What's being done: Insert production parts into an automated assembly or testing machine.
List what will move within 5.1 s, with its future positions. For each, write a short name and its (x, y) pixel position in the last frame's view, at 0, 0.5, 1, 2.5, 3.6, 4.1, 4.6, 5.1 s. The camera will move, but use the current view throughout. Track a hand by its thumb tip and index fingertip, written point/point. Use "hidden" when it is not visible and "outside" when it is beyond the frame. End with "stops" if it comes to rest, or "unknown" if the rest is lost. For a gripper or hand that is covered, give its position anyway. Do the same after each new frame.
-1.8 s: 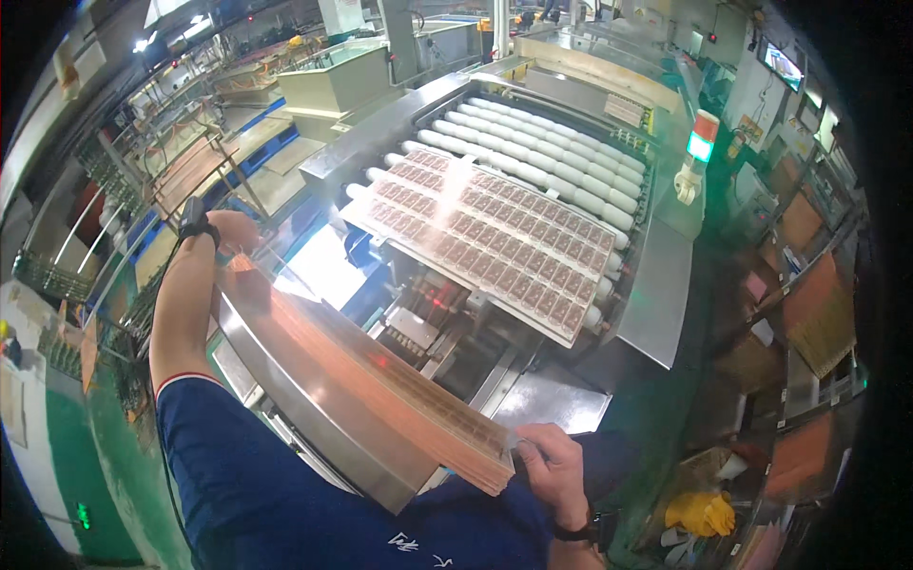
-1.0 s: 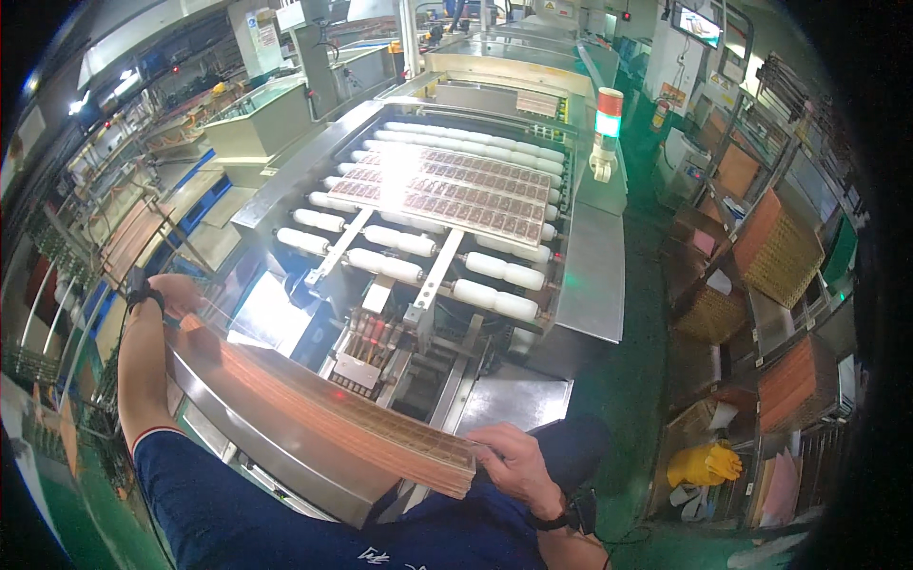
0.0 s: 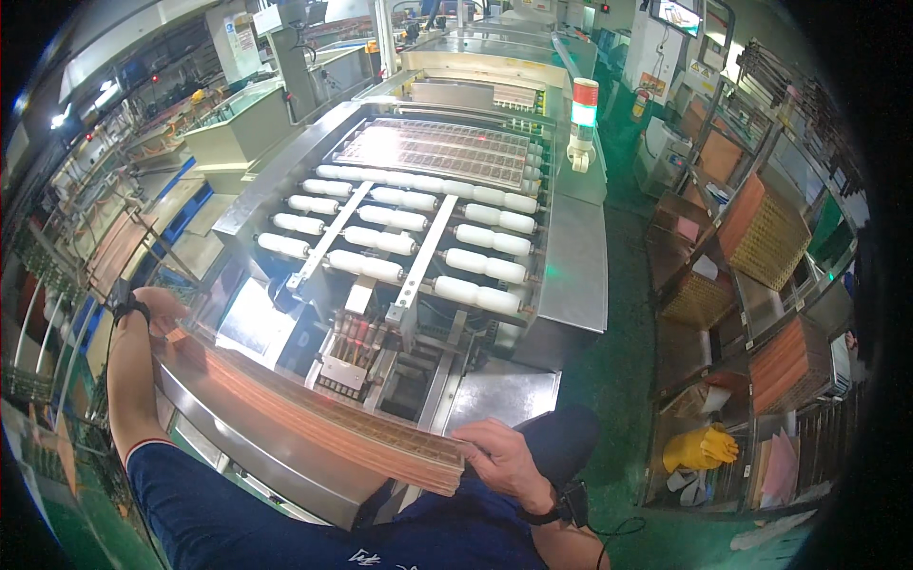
copper circuit panel: hidden hidden hidden (323, 389) (328, 382) (329, 375) (363, 289) (363, 289)
left hand: (187, 312)/(178, 318) (179, 315)/(174, 317) (186, 314)/(182, 318) (173, 318)/(178, 312) (191, 293)/(188, 300) (187, 294)/(185, 300) (184, 274)/(187, 278) (182, 306)/(176, 312)
right hand: (460, 448)/(457, 435) (466, 442)/(462, 432) (465, 443)/(461, 431) (459, 444)/(458, 430) (469, 439)/(467, 421) (467, 439)/(467, 417) (486, 416)/(499, 386) (461, 454)/(457, 433)

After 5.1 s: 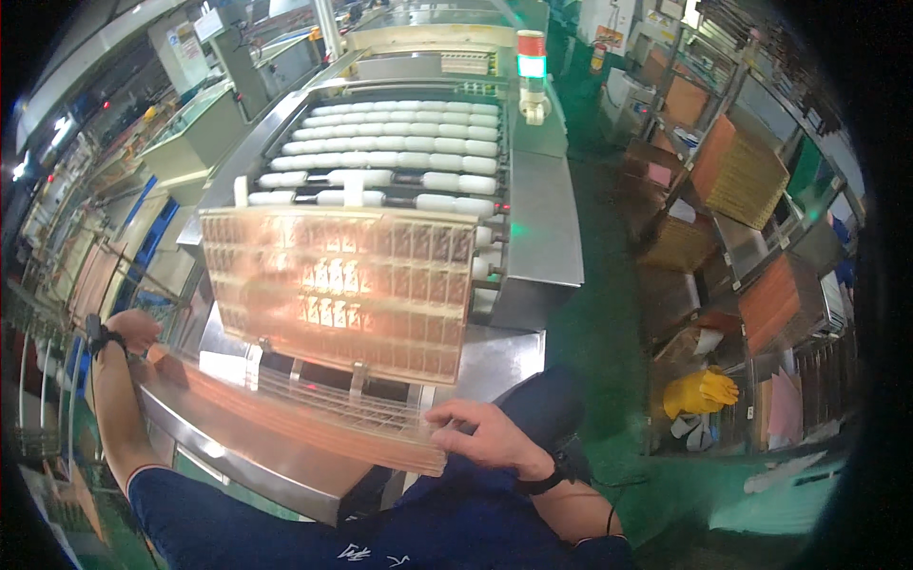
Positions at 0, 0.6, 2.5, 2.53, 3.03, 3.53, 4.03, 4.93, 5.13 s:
stack of copper circuit panels: (285, 419) (310, 417) outside outside outside outside outside (261, 558) (264, 551)
left hand: (166, 323)/(162, 330) (169, 328)/(165, 330) (137, 447)/(134, 450) (137, 451)/(134, 453) (140, 453)/(137, 452) (135, 446)/(134, 455) (139, 445)/(135, 452) (139, 426)/(133, 427) (142, 423)/(136, 424)
right hand: (438, 435)/(434, 413) (462, 412)/(458, 400) outside outside outside outside outside outside outside

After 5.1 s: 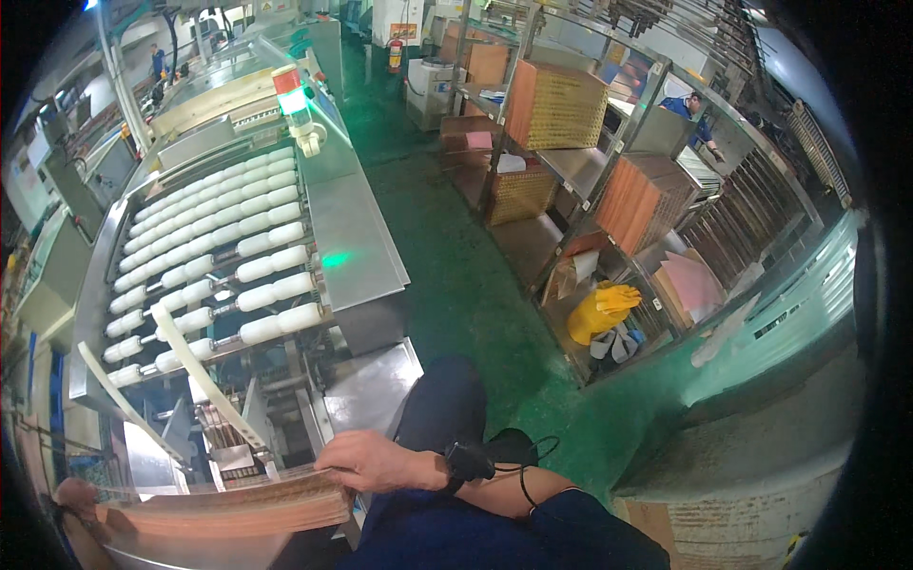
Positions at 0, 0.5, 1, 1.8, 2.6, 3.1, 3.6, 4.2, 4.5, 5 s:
copper circuit panel: (222, 487) (198, 490) (174, 491) (162, 487) (163, 483) (139, 373) stops
left hand: (99, 490)/(96, 494) (92, 504)/(86, 500) (95, 487)/(96, 494) (88, 479)/(91, 485) (86, 478)/(87, 479) (80, 468)/(85, 477) (89, 488)/(91, 496) (97, 510)/(90, 496) (93, 503)/(93, 500) (89, 487)/(93, 497)
right hand: (329, 476)/(322, 467) (331, 478)/(324, 470) (340, 474)/(329, 463) (345, 469)/(330, 457) (349, 468)/(332, 453) (343, 442)/(331, 416) (333, 491)/(321, 474) (335, 491)/(322, 474) (331, 484)/(320, 470) (333, 470)/(324, 461)

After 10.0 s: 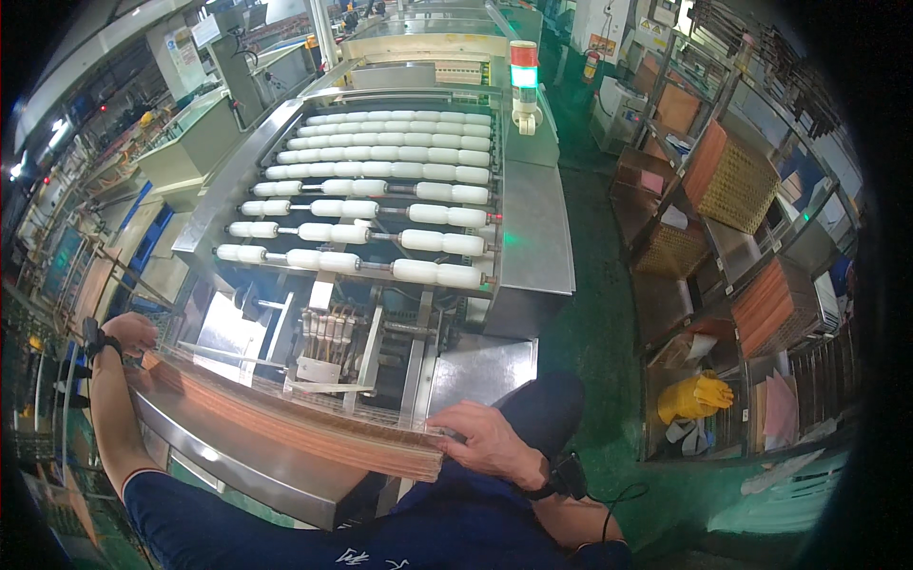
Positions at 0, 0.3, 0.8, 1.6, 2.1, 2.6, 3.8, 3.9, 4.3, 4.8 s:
copper circuit panel: (290, 395) (292, 394) (293, 376) (373, 140) stops
left hand: (153, 331)/(154, 336) (158, 330)/(157, 334) (157, 323)/(156, 325) (147, 299)/(150, 306) (149, 345)/(148, 347) (147, 357)/(147, 343) (153, 335)/(151, 341) stops
right hand: (436, 442)/(430, 424) (442, 438)/(436, 418) (444, 425)/(441, 409) (458, 406)/(465, 374) (428, 447)/(420, 431) (425, 452)/(416, 430) (431, 441)/(427, 428) (431, 444)/(426, 432) (431, 445)/(425, 434) (431, 439)/(426, 425)

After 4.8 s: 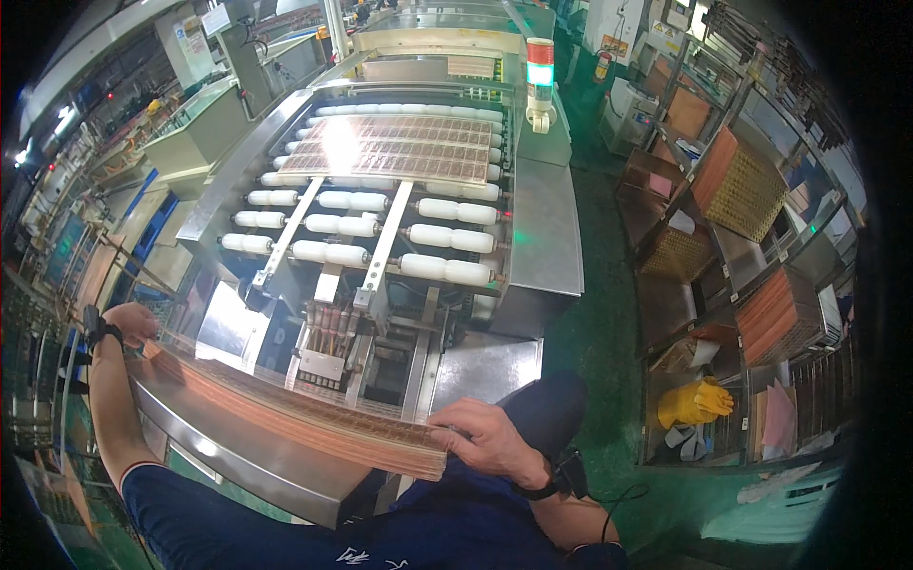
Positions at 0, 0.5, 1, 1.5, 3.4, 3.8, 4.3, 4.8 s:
right hand: (436, 437)/(431, 423) (438, 433)/(432, 419) (439, 433)/(433, 419) (439, 434)/(433, 419) (438, 437)/(434, 422) (442, 436)/(435, 422) (447, 427)/(441, 411) (449, 429)/(442, 407)

